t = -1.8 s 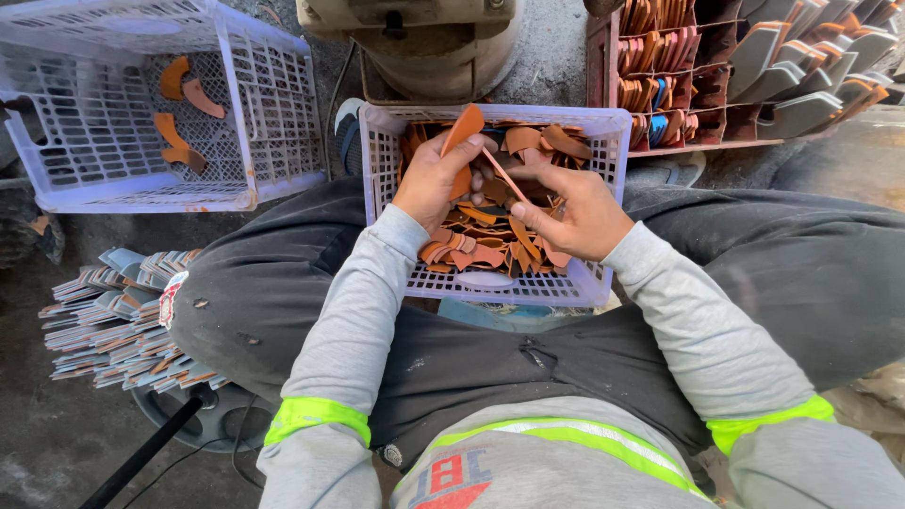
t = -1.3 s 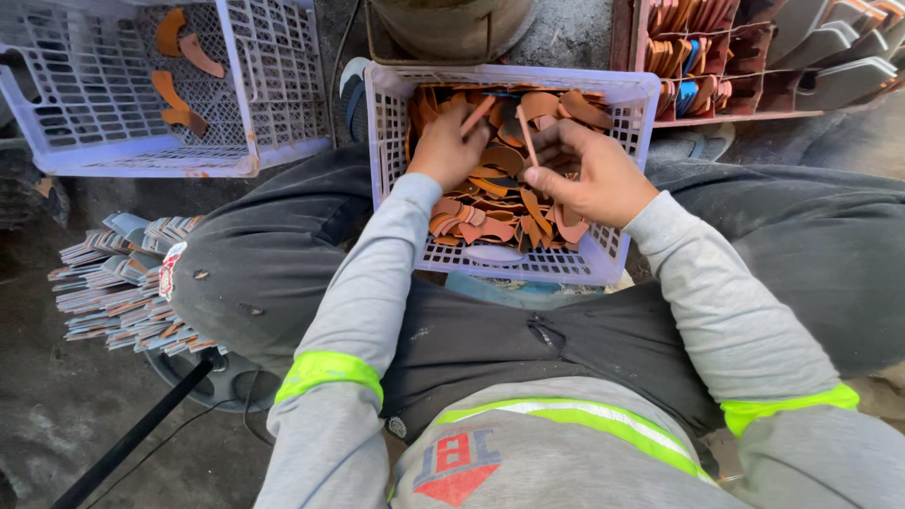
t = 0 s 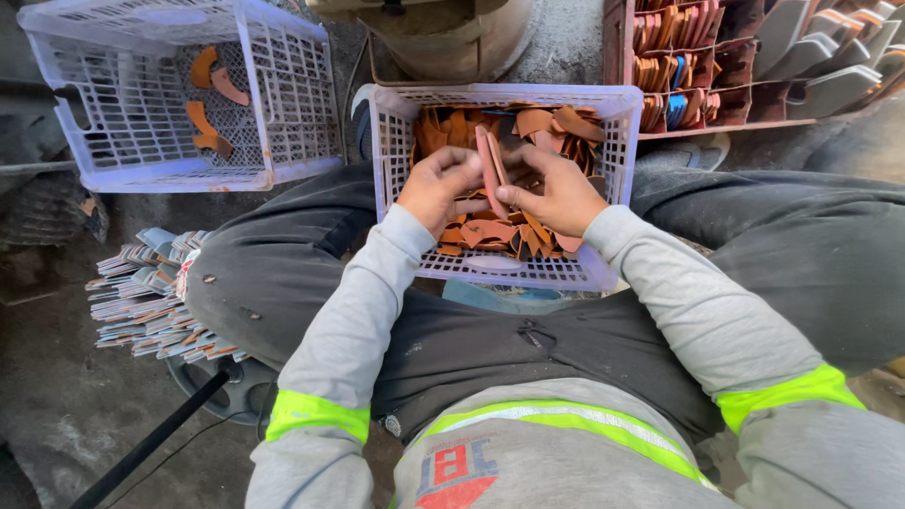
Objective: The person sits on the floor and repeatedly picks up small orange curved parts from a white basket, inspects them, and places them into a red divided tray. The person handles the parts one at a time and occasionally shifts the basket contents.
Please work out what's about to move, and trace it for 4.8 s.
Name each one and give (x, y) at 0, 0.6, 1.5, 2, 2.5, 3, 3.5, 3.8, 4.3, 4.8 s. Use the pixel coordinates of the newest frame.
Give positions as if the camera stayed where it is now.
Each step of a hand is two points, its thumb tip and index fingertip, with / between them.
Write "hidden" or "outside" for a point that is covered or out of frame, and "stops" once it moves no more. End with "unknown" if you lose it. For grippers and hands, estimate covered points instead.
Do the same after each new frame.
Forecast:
pink-red curved parts: (489, 173) (500, 149) (493, 149) (513, 161) (533, 190) stops
orange curved part: (498, 158) (483, 136) (488, 144) (515, 134) hidden hidden hidden hidden hidden hidden
stack of brown curved parts: hidden hidden hidden hidden hidden hidden hidden (464, 212) (486, 193) (474, 146)
left hand: (475, 159)/(478, 159) (479, 150)/(482, 150) (477, 137)/(465, 116) (463, 144)/(459, 144) (450, 206)/(453, 176) (442, 205)/(458, 163) (445, 196)/(453, 178) (485, 191)/(492, 177) (469, 181)/(482, 180) (469, 131)/(470, 105)
right hand: (501, 195)/(502, 169) (495, 193)/(491, 157) (496, 187)/(491, 155) (523, 170)/(517, 146) (556, 195)/(557, 178) (562, 203)/(558, 185) (547, 200)/(541, 168) (531, 200)/(527, 168) (506, 183)/(506, 161) (486, 158)/(486, 119)

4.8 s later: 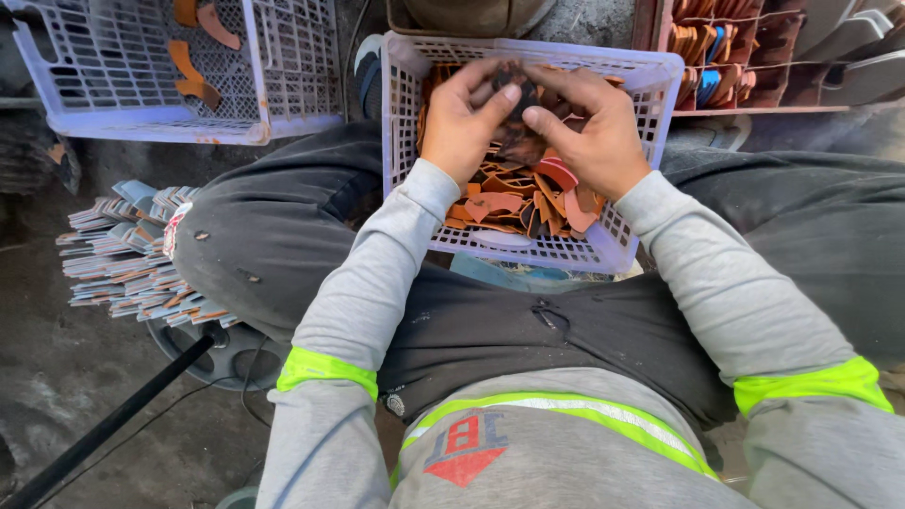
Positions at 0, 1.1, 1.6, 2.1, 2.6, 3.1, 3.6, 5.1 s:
stack of brown curved parts: (516, 106) (510, 82) (522, 73) (460, 80) (433, 75) (423, 84) (429, 73) (483, 107)
left hand: (512, 88)/(514, 57) (504, 69)/(498, 20) (510, 58)/(505, 37) (459, 47)/(452, 30) (433, 45)/(424, 38) (423, 52)/(416, 39) (433, 50)/(421, 42) (477, 80)/(482, 40)
right hand: (530, 121)/(534, 75) (512, 135)/(532, 96) (520, 129)/(543, 92) (479, 207)/(451, 171) (499, 158)/(488, 130) (473, 174)/(476, 164) (441, 191)/(421, 180) (517, 144)/(532, 120)

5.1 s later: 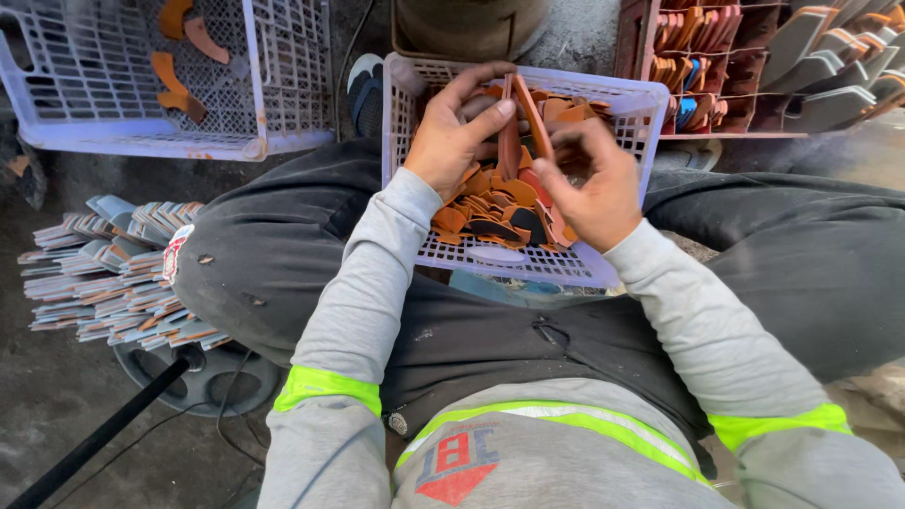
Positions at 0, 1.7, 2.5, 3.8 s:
stack of brown curved parts: (508, 130) (433, 89) (473, 131) (545, 130)
left hand: (505, 106)/(507, 68) (422, 57)/(427, 19) (477, 102)/(484, 71) (536, 102)/(546, 75)
right hand: (541, 165)/(555, 143) (400, 111)/(380, 107) (550, 144)/(536, 127) (568, 150)/(581, 133)

